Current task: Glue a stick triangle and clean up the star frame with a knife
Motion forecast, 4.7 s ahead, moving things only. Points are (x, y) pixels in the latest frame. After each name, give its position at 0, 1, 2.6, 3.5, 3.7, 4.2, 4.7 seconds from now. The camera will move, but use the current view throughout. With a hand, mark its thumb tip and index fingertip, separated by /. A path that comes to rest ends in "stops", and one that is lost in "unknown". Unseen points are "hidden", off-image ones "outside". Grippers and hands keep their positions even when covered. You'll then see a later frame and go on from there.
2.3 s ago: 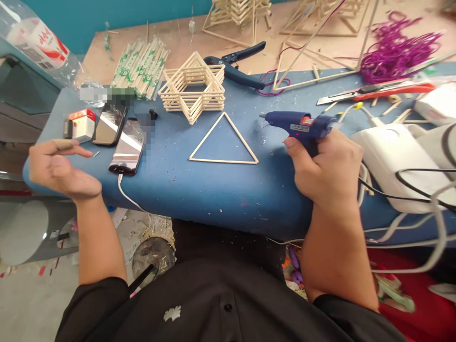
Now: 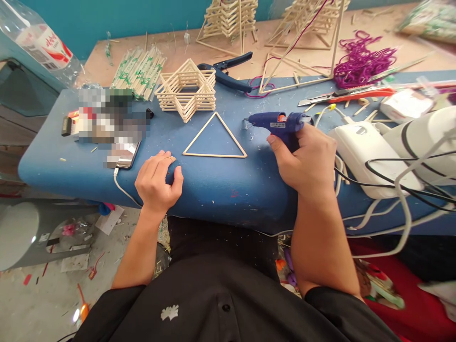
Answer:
blue hot glue gun: (281, 125) (282, 123) (289, 120) (301, 119) stops
left hand: (177, 169)/(178, 160) (177, 168)/(177, 160) (175, 167)/(176, 160) (134, 131)/(115, 114) (139, 133)/(121, 109) (136, 129)/(113, 108) (149, 130)/(113, 105)
right hand: (268, 138)/(274, 136) (270, 136)/(276, 133) (273, 134)/(284, 129) (285, 140)/(335, 100) (292, 137)/(333, 103) (301, 138)/(332, 106) (303, 135)/(331, 107)

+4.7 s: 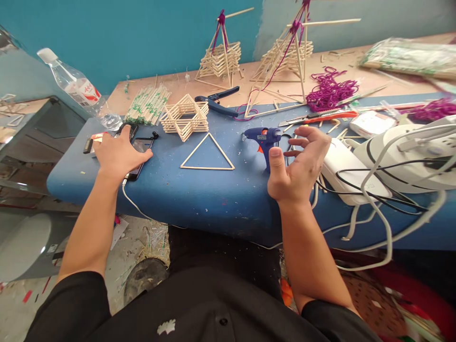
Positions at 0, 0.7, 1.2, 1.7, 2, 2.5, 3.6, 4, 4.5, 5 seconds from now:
star-shaped stick frame: (185, 116) (185, 116) (191, 115) (204, 95) (219, 157) (170, 230) (220, 271) (236, 292) (240, 293) (244, 292)
orange utility knife: (320, 119) (320, 119) (320, 119) (320, 119) (320, 119) (320, 119) (407, 66) (280, 281) (272, 279) (279, 280)
left hand: (154, 148)/(128, 129) (166, 134)/(154, 125) (192, 128)/(186, 124) (202, 139)/(205, 136) (208, 217)/(211, 205) (142, 268)/(169, 252) (193, 213)/(227, 223) (199, 268)/(243, 238) (231, 315)/(240, 239) (237, 313)/(251, 249)
right hand: (272, 151)/(294, 130) (273, 150)/(293, 129) (268, 163)/(265, 165) (226, 163)/(241, 134) (224, 201)/(232, 176) (201, 274)/(215, 256) (373, 83)/(436, 118) (260, 285)/(271, 279) (249, 279)/(275, 276) (255, 280)/(282, 276)

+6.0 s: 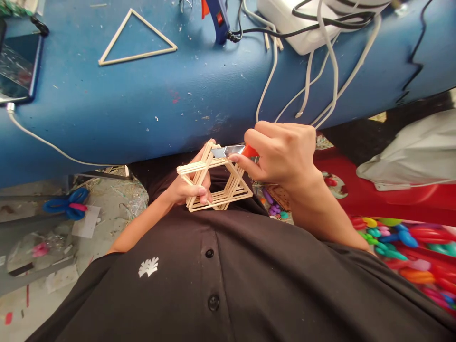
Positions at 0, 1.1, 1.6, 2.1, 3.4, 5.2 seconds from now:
orange utility knife: (247, 151) (240, 132) (248, 131) (238, 134) (242, 145) hidden
left hand: (213, 192)/(215, 143) (215, 178)/(220, 140) (215, 180)/(218, 140) (218, 182)/(218, 142) (212, 190)/(217, 144) (203, 187)/(221, 154)
right hand: (224, 156)/(248, 151) (222, 135)/(226, 145) (228, 137)/(229, 140) (228, 142)/(231, 146) (245, 121)/(259, 144) unknown

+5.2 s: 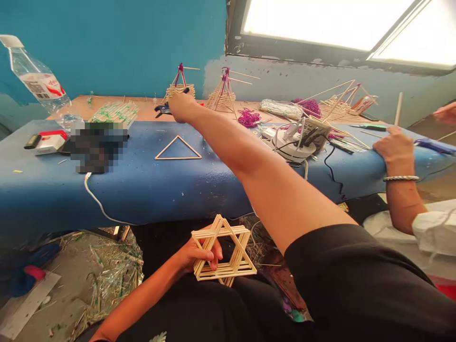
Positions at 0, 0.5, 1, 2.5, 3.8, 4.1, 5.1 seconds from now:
star-shaped stick frame: (224, 250) (225, 251) (226, 250) (219, 225) (200, 209) (200, 208) (199, 204)
orange utility knife: hidden hidden hidden (251, 206) (263, 217) (264, 220) (262, 220)
left hand: (214, 259)/(226, 226) (215, 257)/(227, 225) (216, 256)/(229, 229) (219, 254)/(215, 254) (201, 235)/(194, 203) (204, 235)/(193, 200) (202, 226)/(192, 196)

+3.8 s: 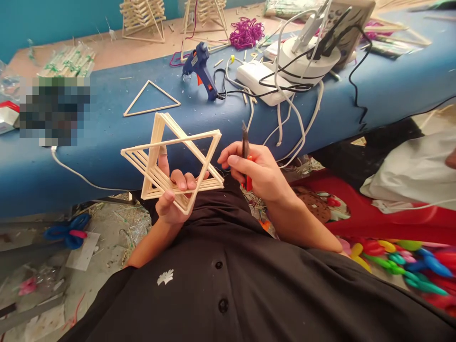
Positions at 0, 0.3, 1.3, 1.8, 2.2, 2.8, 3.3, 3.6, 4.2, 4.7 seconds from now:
star-shaped stick frame: (172, 163) (174, 163) (175, 159) (180, 158) (180, 158) (202, 162) (203, 162) (198, 160) (192, 159) (197, 163)
orange utility knife: (247, 160) (247, 163) (248, 165) (259, 156) (362, 139) (253, 177) (255, 176) (272, 159) (307, 141) (259, 177)
left hand: (172, 190)/(169, 159) (177, 189)/(167, 156) (178, 181)/(170, 153) (183, 179)/(175, 159) (185, 180)/(174, 160) (207, 184)/(196, 156) (206, 180)/(198, 157) (198, 177)/(191, 155) (190, 177)/(185, 161) (203, 188)/(190, 158)
right hand: (219, 158)/(222, 162) (206, 178)/(214, 170) (216, 175)/(217, 173) (230, 159)/(235, 163) (310, 129)/(309, 132) (230, 174)/(219, 172) (230, 172)/(225, 176) (250, 151)/(247, 156) (298, 145)/(305, 147) (227, 175)/(229, 171)

